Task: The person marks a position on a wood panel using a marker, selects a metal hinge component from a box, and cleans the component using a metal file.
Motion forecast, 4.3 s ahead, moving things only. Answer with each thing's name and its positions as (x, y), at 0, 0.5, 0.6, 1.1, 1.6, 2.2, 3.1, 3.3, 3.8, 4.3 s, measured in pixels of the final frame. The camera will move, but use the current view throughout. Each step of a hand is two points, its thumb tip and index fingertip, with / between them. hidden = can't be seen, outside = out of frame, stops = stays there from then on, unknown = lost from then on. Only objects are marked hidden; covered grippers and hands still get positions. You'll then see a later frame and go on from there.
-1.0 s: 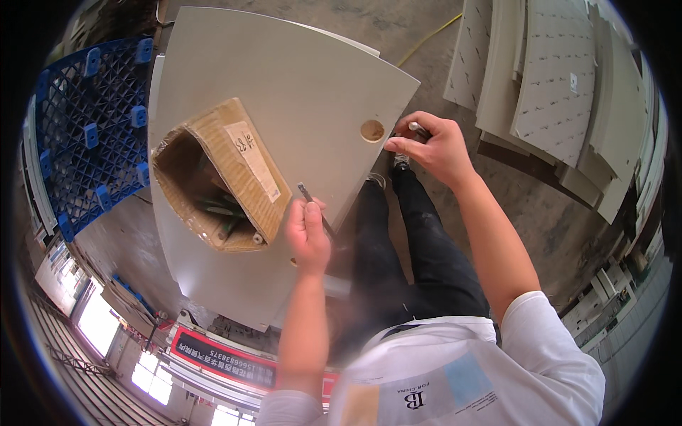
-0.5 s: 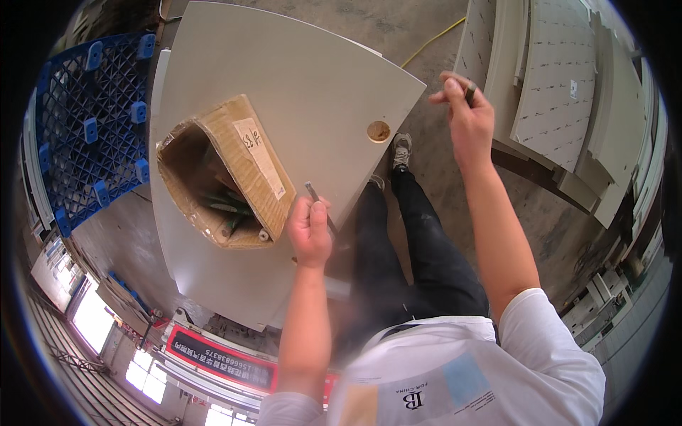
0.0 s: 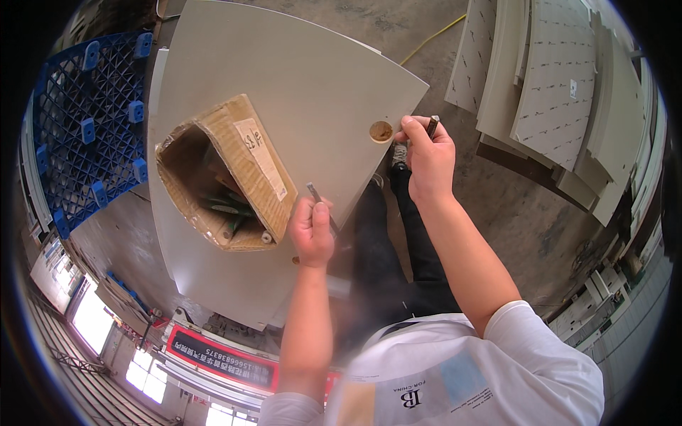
thin metal file: (323, 208) (324, 208) (324, 208) (322, 207) (322, 209) (322, 209) (323, 207) (327, 201) (339, 249) (196, 195)
black marker pen: (432, 127) (431, 129) (435, 117) (427, 134) (428, 131) (428, 137) (481, 81) (493, 107) (326, 173) hidden
left hand: (319, 204)/(326, 208) (320, 204)/(327, 208) (320, 205)/(327, 209) (320, 205)/(328, 210) (320, 207)/(327, 211) (318, 206)/(327, 210) (320, 204)/(327, 208) (326, 198)/(333, 202) (339, 250)/(341, 248) (209, 212)/(206, 194)
right hand: (407, 121)/(405, 125) (406, 118)/(408, 127) (410, 110)/(412, 121) (404, 123)/(410, 136) (406, 122)/(410, 133) (404, 128)/(408, 139) (462, 64)/(459, 78) (471, 104)/(462, 98) (314, 192)/(313, 182) (415, 214)/(422, 209)

